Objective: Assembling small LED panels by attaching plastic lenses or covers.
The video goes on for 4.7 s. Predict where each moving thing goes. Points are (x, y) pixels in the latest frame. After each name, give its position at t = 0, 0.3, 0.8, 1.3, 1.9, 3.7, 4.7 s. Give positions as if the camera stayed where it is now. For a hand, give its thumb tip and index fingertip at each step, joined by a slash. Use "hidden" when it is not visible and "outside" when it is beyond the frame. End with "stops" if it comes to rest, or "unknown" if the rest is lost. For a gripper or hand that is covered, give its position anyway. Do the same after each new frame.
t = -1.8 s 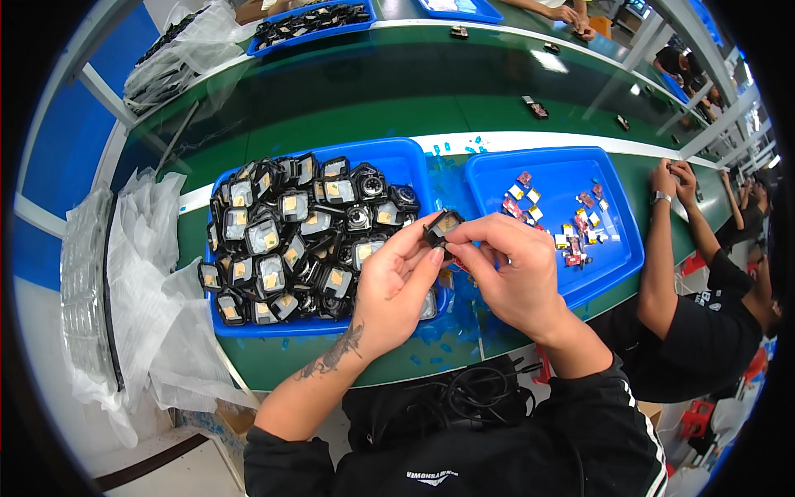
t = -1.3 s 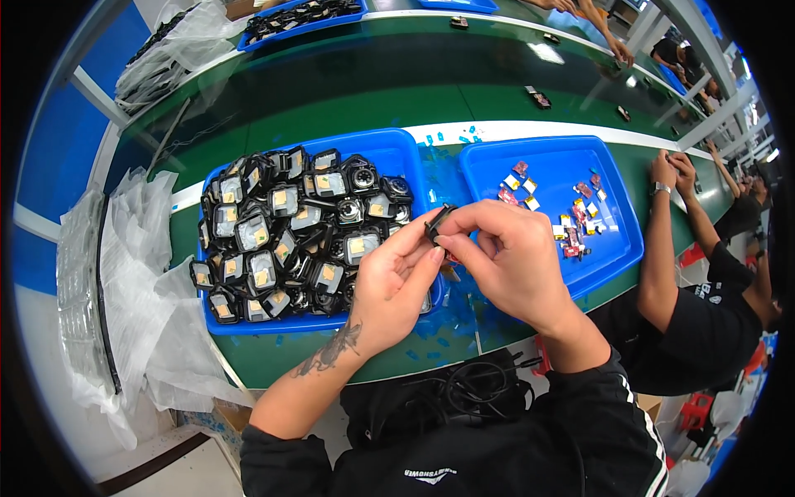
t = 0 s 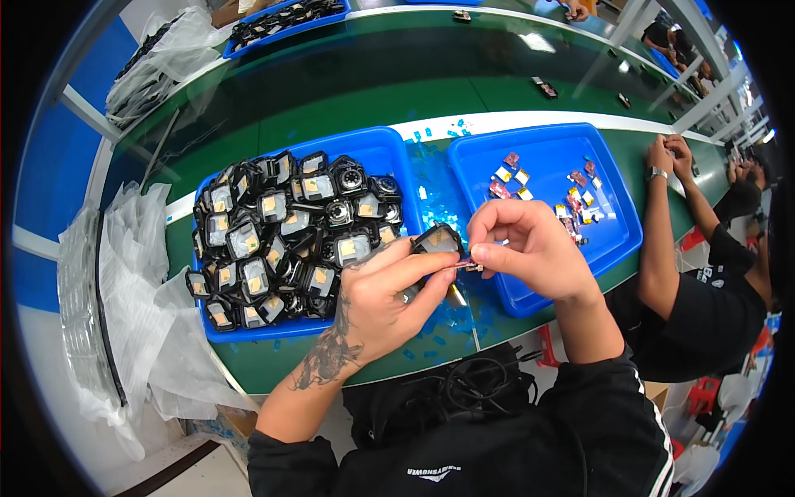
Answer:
black plastic housing with lens: (437, 242) (436, 242) (424, 229) (433, 233) (417, 238) (489, 85) (489, 85)
red circuit board with battery: (467, 266) (459, 261) (437, 252) (437, 249) (423, 253) (482, 83) (482, 83)
black plastic housing with lens: (349, 178) (349, 178) (349, 178) (349, 178) (349, 178) (392, 243) (428, 242)
left hand: (436, 274)/(444, 257) (440, 272)/(446, 262) (437, 266)/(445, 229) (443, 260)/(449, 212) (433, 255)/(433, 216) (401, 235)/(406, 224) (453, 271)/(453, 262)
right hand: (470, 253)/(472, 249) (467, 255)/(470, 253) (453, 248)/(468, 235) (460, 243)/(478, 235) (450, 248)/(453, 204) (592, 156)/(592, 150) (458, 249)/(463, 244)

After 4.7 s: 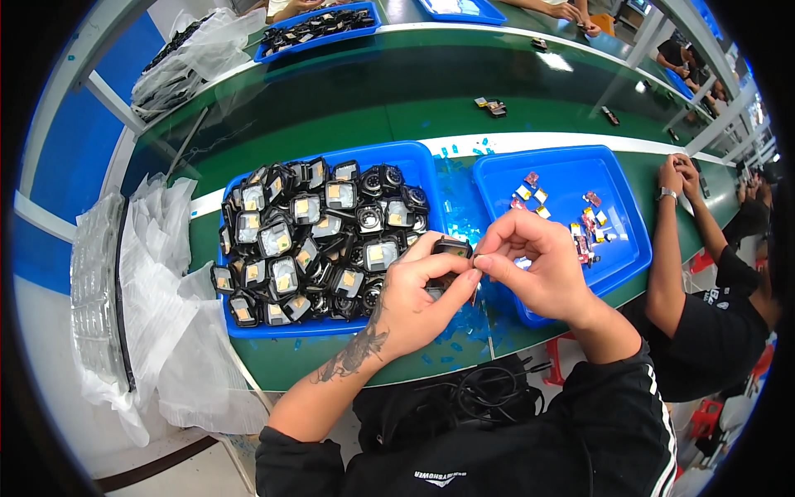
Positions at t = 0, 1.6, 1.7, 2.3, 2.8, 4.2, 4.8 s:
black plastic housing with lens: (451, 251) (448, 249) (449, 250) (450, 252) (433, 241) (456, 229) (468, 236)
red circuit board with battery: hidden hidden hidden hidden (464, 251) (460, 266) (467, 281)
left hand: (475, 279)/(475, 271) (472, 277)/(471, 265) (472, 278)/(472, 266) (471, 282)/(473, 267) (463, 267)/(466, 259) (454, 260)/(456, 210) (454, 266)/(453, 212)
right hand: (481, 258)/(485, 253) (488, 259)/(495, 248) (489, 259)/(497, 247) (488, 262)/(490, 251) (495, 257)/(490, 245) (464, 250)/(465, 241) (464, 247)/(491, 242)

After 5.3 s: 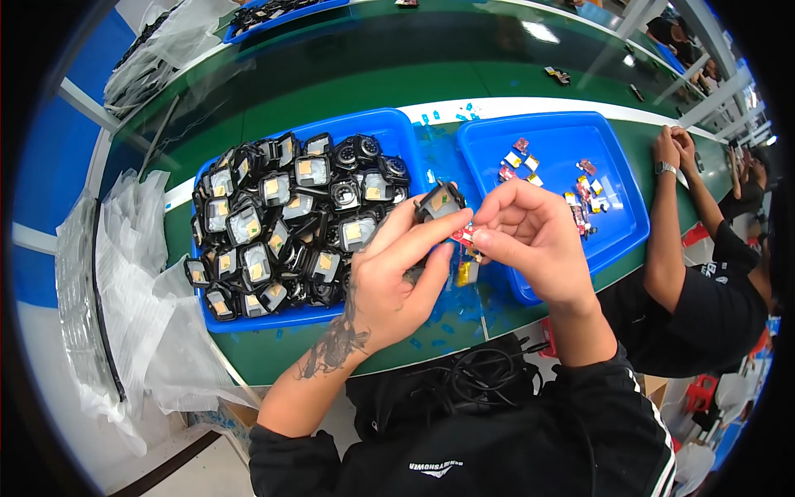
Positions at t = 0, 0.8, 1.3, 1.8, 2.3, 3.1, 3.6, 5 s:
black plastic housing with lens: (440, 204) (463, 231) (452, 224) (458, 237) (442, 65) (530, 67) stops
red circuit board with battery: (467, 237) (492, 257) (470, 237) (473, 239) (446, 59) (529, 63) stops
black plastic housing with lens: (368, 147) (368, 147) (368, 147) (368, 147) (368, 147) (367, 152) (387, 186) (444, 235)
left hand: (443, 246)/(460, 214) (458, 265)/(469, 246) (460, 256)/(465, 222) (456, 254)/(440, 196) (456, 256)/(457, 220) (398, 239)/(352, 188) (333, 197)/(345, 163) (465, 268)/(470, 251)
right hand: (475, 234)/(480, 219) (511, 252)/(511, 246) (478, 246)/(495, 220) (471, 247)/(485, 209) (438, 83)/(457, 65) (358, 170)/(364, 136) (380, 249)/(368, 207) (474, 237)/(480, 228)

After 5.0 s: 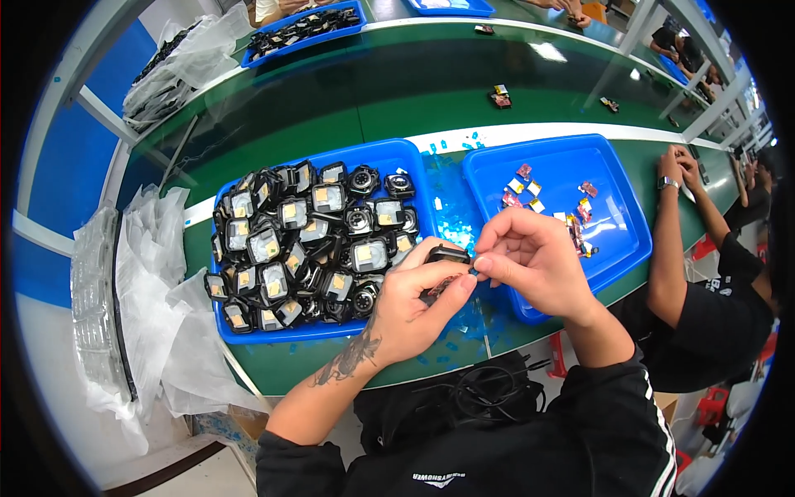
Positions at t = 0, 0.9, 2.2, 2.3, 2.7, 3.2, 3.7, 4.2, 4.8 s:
black plastic housing with lens: (448, 256) (410, 238) (432, 233) (431, 231) (436, 234) (472, 242) (429, 230) (444, 248) (477, 260)
red circuit board with battery: (482, 276) (442, 243) (445, 258) (445, 260) (446, 267) (467, 276) (459, 260) (469, 272) (490, 277)
left hand: (469, 287)/(475, 272) (448, 253)/(461, 252) (445, 256)/(443, 210) (446, 256)/(445, 212) (448, 259)/(448, 215) (451, 267)/(455, 225) (434, 253)/(449, 223) (462, 274)/(467, 253) (459, 283)/(467, 271)
right hand: (477, 258)/(484, 250) (483, 250)/(472, 235) (464, 248)/(464, 237) (458, 249)/(460, 238) (458, 247)/(462, 242) (466, 254)/(492, 235) (478, 274)/(472, 247) (488, 263)/(485, 254) (487, 276)/(487, 273)

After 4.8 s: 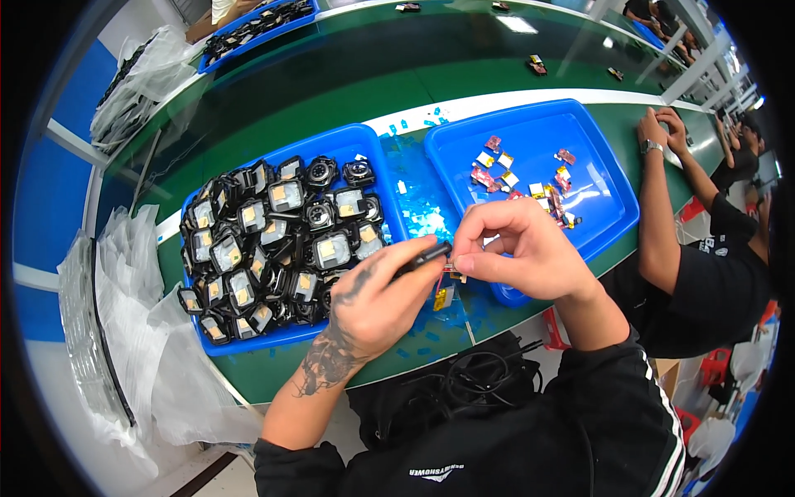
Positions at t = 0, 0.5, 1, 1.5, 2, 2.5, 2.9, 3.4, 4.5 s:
black plastic housing with lens: (425, 257) (407, 233) (385, 213) (397, 233) (348, 234) (395, 85) (409, 80) (447, 68) (447, 68)
red circuit board with battery: (452, 270) (419, 245) (412, 238) (405, 241) (364, 233) (394, 78) (409, 74) (447, 65) (447, 65)
black plastic housing with lens: (358, 173) (358, 173) (358, 173) (358, 173) (358, 173) (358, 173) (358, 173) (357, 169) (388, 213)
left hand: (430, 272)/(436, 259) (423, 258)/(422, 223) (419, 254)/(414, 207) (418, 252)/(405, 201) (405, 242)/(365, 193) unknown
right hand: (459, 263)/(458, 260) (438, 254)/(439, 227) (443, 237)/(462, 219) (430, 242)/(451, 212) (418, 236)/(415, 185) (404, 99)/(417, 72) (392, 104)/(390, 88) (375, 179)/(351, 155) (524, 219)/(524, 208)

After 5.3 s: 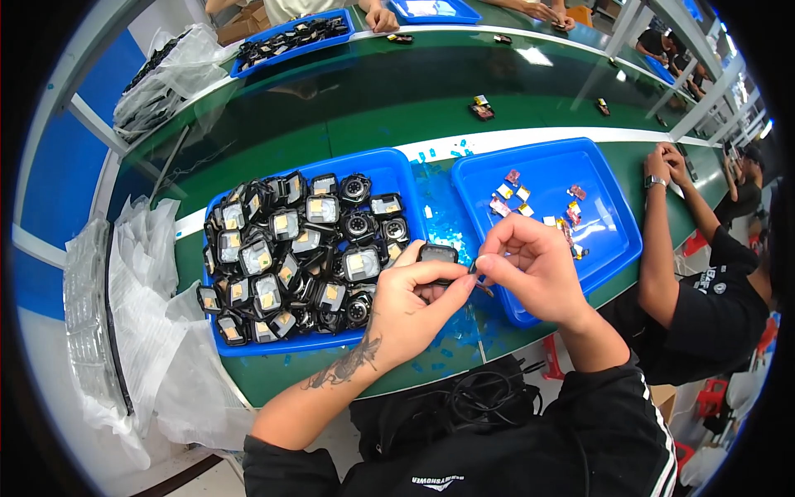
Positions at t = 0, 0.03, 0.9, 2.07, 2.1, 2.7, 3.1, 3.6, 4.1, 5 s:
black plastic housing with lens: (437, 257) (438, 257) (433, 254) (453, 263) (457, 262) (447, 233) (461, 238) (459, 238) (469, 240) (448, 245)
red circuit board with battery: (483, 280) (483, 279) (475, 285) (447, 286) (449, 285) (474, 249) (473, 281) (471, 279) (474, 286) (472, 264)
left hand: (472, 283)/(472, 273) (471, 285)/(472, 275) (463, 277)/(464, 279) (436, 276)/(432, 246) (436, 277)/(431, 248) (427, 244)/(435, 225) (444, 266)/(448, 225) (445, 269)/(447, 228) (445, 270)/(452, 232) (452, 273)/(453, 257)
right hand: (480, 260)/(483, 256) (479, 260)/(482, 255) (477, 248)/(473, 239) (454, 286)/(458, 276) (452, 286)/(456, 276) (473, 263)/(475, 251) (463, 261)/(466, 254) (462, 257)/(467, 252) (457, 254)/(485, 245) (488, 260)/(483, 251)

